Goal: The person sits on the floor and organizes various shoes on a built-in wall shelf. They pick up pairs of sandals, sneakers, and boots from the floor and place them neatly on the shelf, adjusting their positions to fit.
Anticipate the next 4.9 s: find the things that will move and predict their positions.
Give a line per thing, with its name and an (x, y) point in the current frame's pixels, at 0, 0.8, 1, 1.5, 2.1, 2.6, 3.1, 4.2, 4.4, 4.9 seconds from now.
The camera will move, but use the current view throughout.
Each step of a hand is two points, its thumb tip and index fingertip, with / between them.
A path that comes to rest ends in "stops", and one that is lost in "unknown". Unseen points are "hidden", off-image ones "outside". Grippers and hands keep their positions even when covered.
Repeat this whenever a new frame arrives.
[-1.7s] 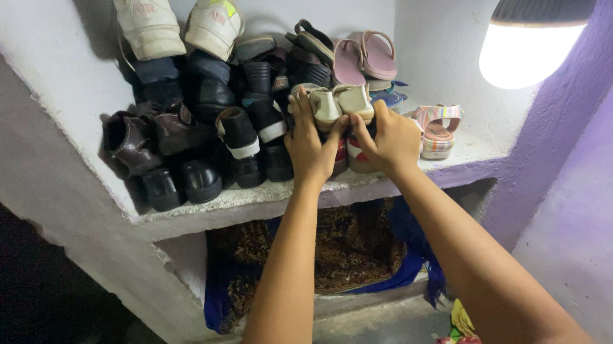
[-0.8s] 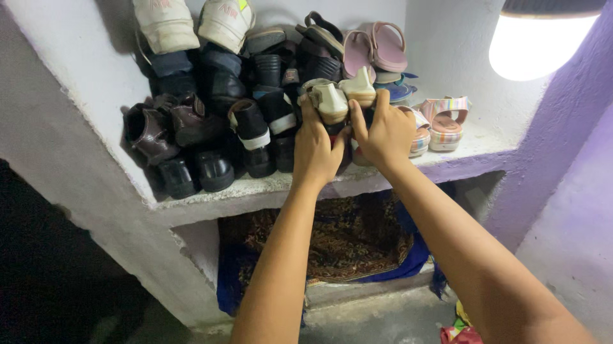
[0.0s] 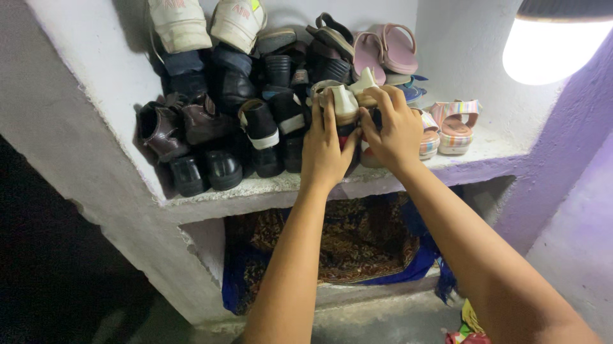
cream strap sandal: (365, 89) (371, 95) (371, 91) (374, 82) (379, 98) stops
left hand: (360, 131)/(324, 88) (360, 130)/(324, 89) (361, 129)/(322, 89) (360, 130)/(317, 93) (362, 129)/(318, 92) (363, 131)/(322, 94) (379, 144)/(380, 119) (439, 162)/(432, 131) (438, 156)/(427, 133) (447, 156)/(441, 124)
right hand: (363, 113)/(369, 88) (364, 130)/(371, 107) (363, 127)/(375, 100) (361, 94)/(379, 58) (368, 131)/(378, 106) (381, 129)/(403, 100) (455, 120)/(493, 94) (453, 127)/(469, 122) (455, 127)/(474, 126) (461, 124)/(475, 127)

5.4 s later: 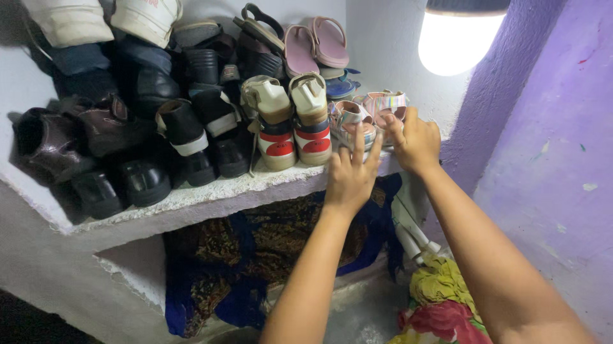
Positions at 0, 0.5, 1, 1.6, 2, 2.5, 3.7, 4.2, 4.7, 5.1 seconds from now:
pastel striped sandal: (386, 114) (386, 114) (386, 115) (386, 117) (388, 117) (384, 118) (344, 130) stops
left hand: (376, 160)/(376, 132) (376, 168)/(374, 144) (374, 172)/(368, 143) (373, 173)/(361, 150) (373, 175)/(362, 151) (348, 194)/(353, 162) (190, 138)/(143, 107) (170, 131)/(131, 99) (190, 137)/(151, 100) (197, 146)/(160, 106)
right hand: (389, 118)/(401, 121) (380, 124)/(402, 117) (381, 125)/(404, 120) (381, 126)/(403, 120) (383, 125)/(405, 120) (382, 128)/(400, 120) (204, 136)/(189, 86) (195, 122)/(197, 98) (190, 135)/(184, 93) (201, 151)/(195, 102)

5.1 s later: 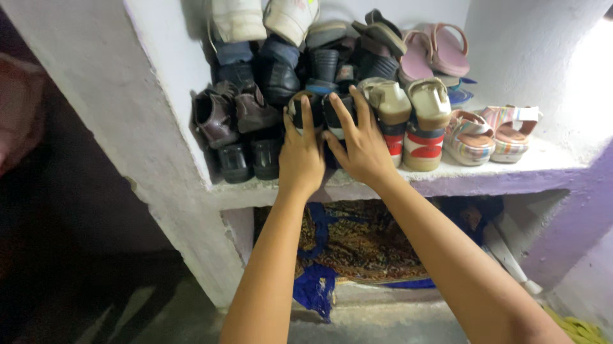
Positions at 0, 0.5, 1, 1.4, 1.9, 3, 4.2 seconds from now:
white AIR sneaker: (237, 18) (237, 18) (237, 18) (237, 18) (237, 18) outside (230, 8)
white AIR sneaker: (290, 18) (290, 18) (290, 18) (290, 18) (290, 18) (278, 2) (282, 11)
left hand: (322, 132)/(303, 95) (221, 139)/(186, 114) (230, 131)/(205, 100) (245, 121)/(215, 89) (234, 124)/(202, 95) (242, 22)/outside (250, 38)/outside
right hand: (327, 137)/(336, 93) (272, 142)/(260, 110) (253, 134)/(236, 90) (263, 131)/(253, 85) (253, 149)/(237, 103) (265, 36)/outside (266, 62)/(270, 6)

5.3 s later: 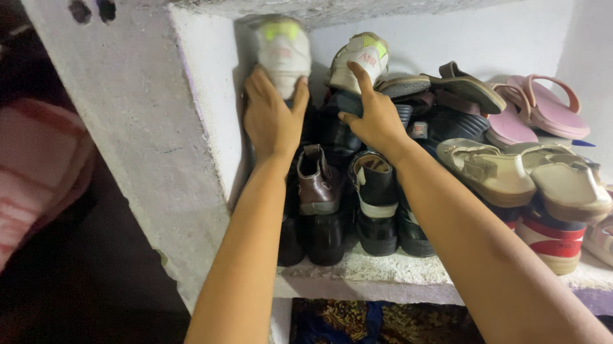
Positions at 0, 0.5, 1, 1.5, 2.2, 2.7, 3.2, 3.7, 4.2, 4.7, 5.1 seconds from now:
white AIR sneaker: (358, 63) (362, 63) (368, 59) (374, 64) (365, 59) (361, 58) (355, 67) (352, 67) (366, 66) stops
left hand: (303, 80)/(260, 68) (305, 87)/(295, 43) (310, 91)/(310, 54) (308, 93)/(304, 73) (313, 77)/(309, 53) (380, 64)/(338, 35) (369, 70)/(331, 47) (360, 68)/(321, 55) (375, 87)/(343, 52) (394, 98)/(402, 86) (389, 103)/(400, 76)
right hand: (342, 119)/(352, 60) (343, 118)/(356, 61) (347, 119)/(361, 59) (348, 123)/(363, 64) (344, 121)/(360, 64) (344, 124)/(364, 82) (345, 170)/(357, 151) (351, 170)/(366, 126) (396, 131)/(388, 127) (474, 115)/(470, 85) (474, 97)/(456, 82)

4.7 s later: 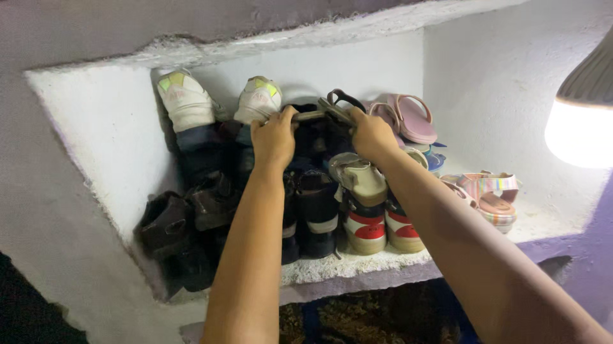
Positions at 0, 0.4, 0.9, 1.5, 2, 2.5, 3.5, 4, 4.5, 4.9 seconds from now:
left hand: (290, 124)/(295, 114) (287, 129)/(291, 107) (311, 150)/(308, 105) (311, 149)/(308, 107) (311, 149)/(307, 108) (308, 149)/(306, 108) (310, 145)/(306, 107) (308, 148)/(305, 111) stops
right hand: (353, 134)/(347, 110) (349, 120)/(335, 109) (353, 135)/(332, 116) (426, 142)/(431, 121) (425, 153)/(423, 125) (381, 119)/(383, 122) (311, 142)/(318, 117) (324, 160)/(327, 144) (326, 160)/(327, 138) (341, 147)/(354, 116)

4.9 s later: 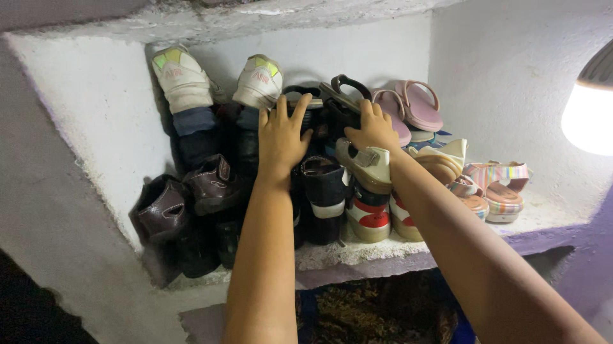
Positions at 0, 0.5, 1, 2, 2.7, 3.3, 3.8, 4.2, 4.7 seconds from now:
cream strap sandal: (440, 161) (440, 161) (421, 160) (403, 159) (393, 154) stops
pastel striped sandal: (469, 197) (469, 197) (469, 197) hidden (467, 177) (479, 189) (499, 188) (522, 191) (531, 200)
pastel striped sandal: (500, 190) (500, 190) (500, 190) (500, 190) (514, 183) (559, 179) (568, 186) (589, 187) (586, 194)
left hand: (310, 131)/(308, 93) (310, 139)/(319, 99) (353, 181)/(340, 157) (396, 192)/(387, 144) (479, 195)/(483, 166) (505, 211)/(513, 191) (529, 219)/(523, 192) (541, 220)/(545, 191) (408, 173)/(397, 142)
right hand: (345, 133)/(360, 100) (348, 120)/(358, 84) (388, 146)/(381, 137) (419, 190)/(438, 151) (509, 207)/(540, 168) (556, 210)/(584, 162) (558, 217)/(597, 166) (577, 207)/outside (439, 209)/(465, 173)

